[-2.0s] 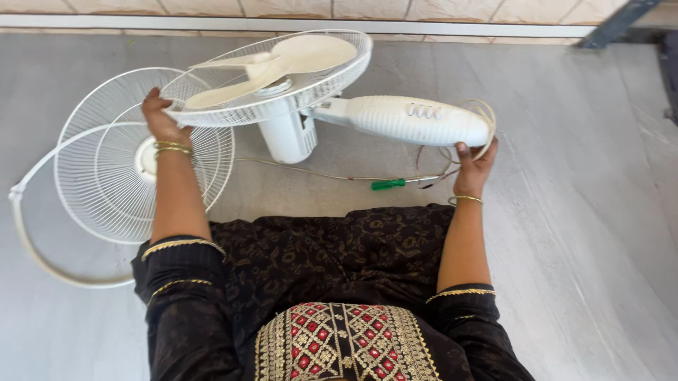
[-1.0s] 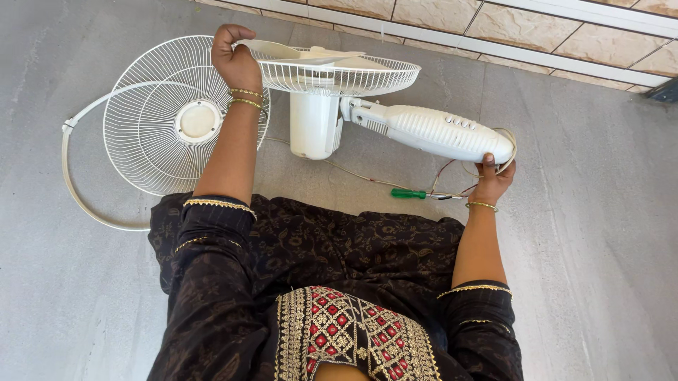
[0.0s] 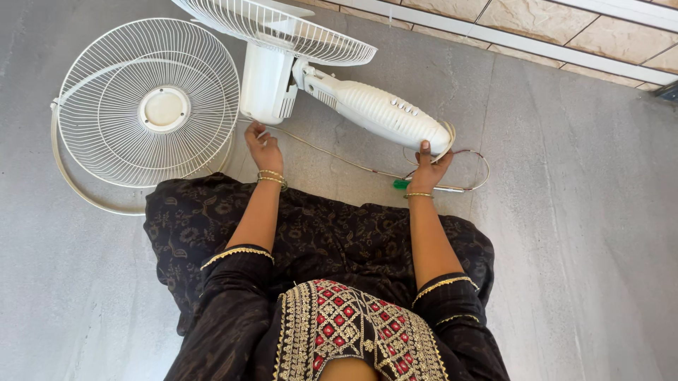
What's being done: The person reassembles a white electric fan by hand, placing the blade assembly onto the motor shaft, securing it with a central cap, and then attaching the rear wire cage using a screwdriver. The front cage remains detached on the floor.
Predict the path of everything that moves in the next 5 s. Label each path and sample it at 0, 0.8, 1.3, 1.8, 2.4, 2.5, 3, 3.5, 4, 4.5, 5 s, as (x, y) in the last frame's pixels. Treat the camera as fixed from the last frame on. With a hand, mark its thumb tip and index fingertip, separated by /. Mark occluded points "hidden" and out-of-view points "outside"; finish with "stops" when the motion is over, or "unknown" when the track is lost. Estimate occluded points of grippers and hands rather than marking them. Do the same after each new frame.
white electric fan: (284, 66) (290, 90) (291, 89) (318, 108) (321, 116) (321, 114) (321, 114) (321, 114) (321, 114) (311, 108) (314, 107)
green-handled screwdriver: (406, 185) (406, 185) (406, 185) (411, 197) (377, 162) (377, 164) (367, 154) (351, 154) (363, 158) (357, 147) (347, 149)
left hand: (273, 137)/(258, 120) (268, 118)/(234, 110) (273, 116)/(238, 101) (307, 150)/(269, 141) (313, 176)/(284, 148) (317, 178)/(308, 151) (348, 191)/(352, 175) (348, 182)/(354, 174) (348, 135)/(337, 132) (339, 121)/(343, 124) (341, 127)/(343, 130)
right hand: (427, 140)/(442, 141) (424, 157)/(435, 157) (435, 163)/(446, 161) (394, 199)/(396, 191) (397, 172)/(405, 174) (392, 173)/(401, 177) (374, 172)/(386, 173) (351, 180)/(361, 173) (367, 174)/(374, 168) (367, 163)/(371, 161) (353, 170)/(364, 159)

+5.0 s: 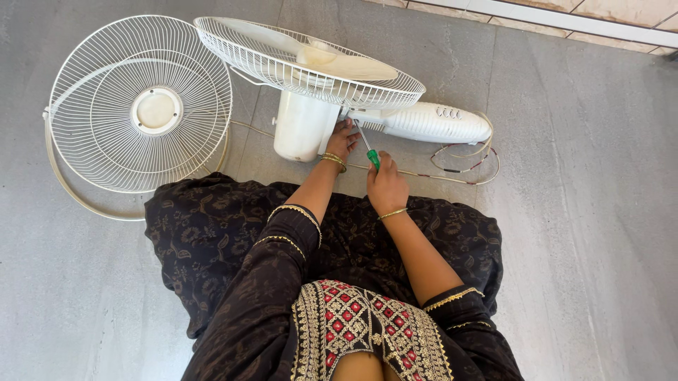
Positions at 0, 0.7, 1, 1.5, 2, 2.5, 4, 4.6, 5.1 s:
green-handled screwdriver: (372, 153) (364, 161) (364, 162) (357, 164) (358, 161) (362, 164) (362, 161) (363, 165) (385, 178)
left hand: (350, 117)/(351, 119) (349, 121)/(351, 122) (350, 121)/(351, 123) (350, 122)/(352, 125) (349, 123)/(350, 126) (349, 125)/(350, 127) (363, 146)/(366, 152) (349, 156)/(350, 149) (237, 131)/(233, 124)
right hand: (371, 167)/(382, 155) (360, 175)/(372, 160) (361, 175)/(372, 162) (353, 171)/(359, 165) (366, 163)/(346, 164) (360, 166)/(363, 163) (368, 161)/(365, 160) (370, 161)/(357, 166) (380, 184)/(391, 177)

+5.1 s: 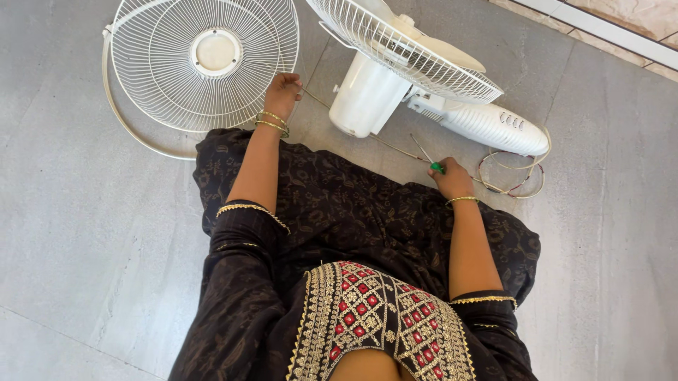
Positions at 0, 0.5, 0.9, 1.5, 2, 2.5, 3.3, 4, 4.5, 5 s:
white electric fan: (395, 76) (395, 76) (393, 87) (394, 93) (396, 93) (399, 91) (404, 78) (404, 78) (401, 75) (392, 91)
green-handled screwdriver: (434, 165) (431, 173) (416, 154) (416, 154) (413, 152) (413, 145) (432, 164) (421, 169) stops
left hand: (300, 84)/(297, 77) (307, 102)/(282, 76) (369, 118)/(336, 82) (372, 126)/(342, 87) (372, 127)/(342, 88) (374, 126)/(342, 88) (334, 83)/(311, 58) (299, 94)/(298, 82) (291, 81)/(293, 69) (277, 80)/(282, 69)
right hand: (428, 170)/(440, 166) (428, 179)/(437, 172) (408, 160)/(412, 159) (409, 156)/(410, 159) (407, 155)/(407, 158) (405, 150)/(408, 144) (426, 166)/(436, 162) (453, 128)/(477, 108) (428, 86)/(429, 55) (400, 172)/(394, 156)

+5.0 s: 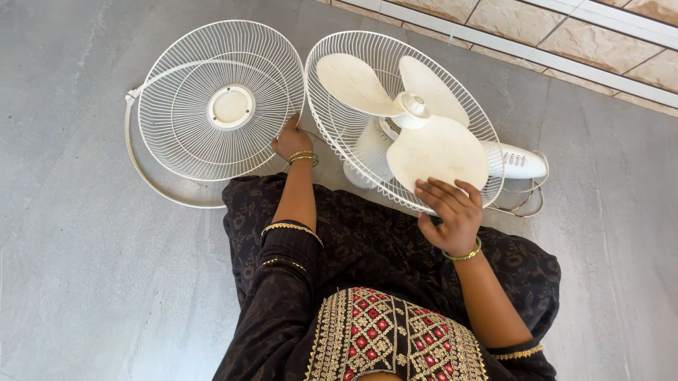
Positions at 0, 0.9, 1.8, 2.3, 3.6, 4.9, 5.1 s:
green-handled screwdriver: (446, 203) (446, 203) (446, 203) (446, 203) (434, 201) (429, 190) (429, 190)
left hand: (295, 127)/(298, 117) (324, 128)/(328, 126) (341, 148)/(352, 152) (359, 149)/(346, 151) (404, 186)/(405, 163) (418, 197)/(420, 191) (418, 196)/(419, 191)
right hand: (424, 206)/(417, 192) (399, 227)/(403, 212) (436, 173)/(439, 167) (455, 143)/(456, 138) (433, 212)/(425, 215) (431, 205)/(419, 205) (431, 205)/(419, 205)

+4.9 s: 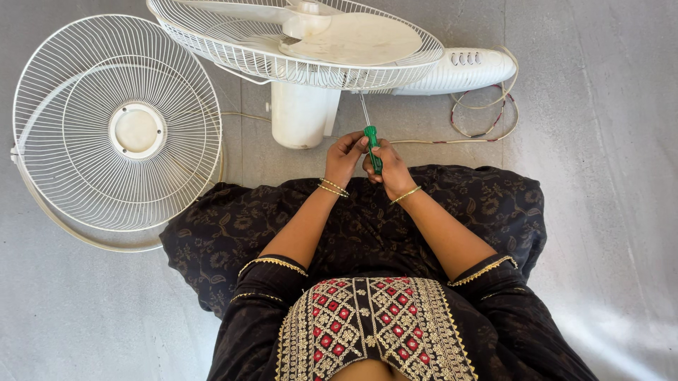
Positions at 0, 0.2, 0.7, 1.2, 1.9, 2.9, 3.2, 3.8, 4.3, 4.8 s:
left hand: (365, 141)/(367, 133) (365, 140)/(367, 133) (364, 141)/(367, 134) (364, 140)/(367, 134) (361, 139)/(364, 135) (359, 134)/(368, 134) (361, 129)/(367, 135) (370, 128)/(374, 133) (367, 127)/(371, 136) (373, 131)/(377, 136)
right hand: (376, 146)/(366, 150) (376, 146)/(366, 150) (373, 150)/(363, 150) (374, 149)/(363, 147) (371, 148)/(361, 148) (368, 138)/(377, 135) (375, 141)/(381, 123) (378, 148)/(365, 155) (365, 157)/(374, 127) (376, 151)/(383, 145)

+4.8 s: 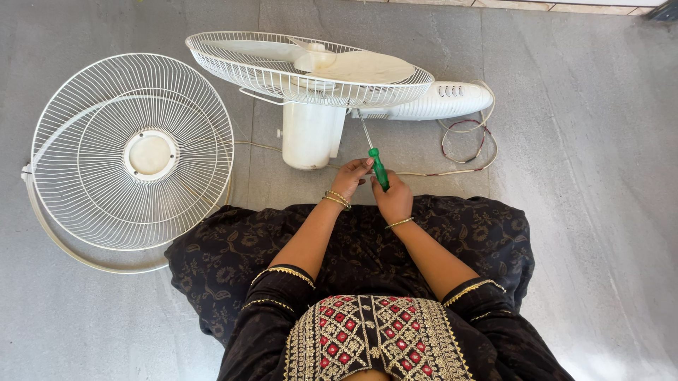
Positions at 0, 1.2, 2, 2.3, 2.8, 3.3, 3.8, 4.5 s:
green-handled screwdriver: (373, 152) (369, 154) (363, 156) (368, 158) (363, 158) (343, 145) (338, 129) (377, 162)
left hand: (371, 161)/(374, 166) (365, 158)/(376, 161) (369, 160)/(373, 159) (373, 165)/(375, 161) (330, 153)/(336, 157) (307, 147)/(311, 146) (310, 157)/(311, 153) (324, 156)/(325, 153)
right hand: (373, 180)/(380, 175) (382, 171)/(377, 170) (358, 183)/(372, 170) (364, 176)/(377, 170) (365, 171)/(372, 166) (352, 161)/(356, 152) (347, 143)/(352, 135) (403, 164)/(397, 162)

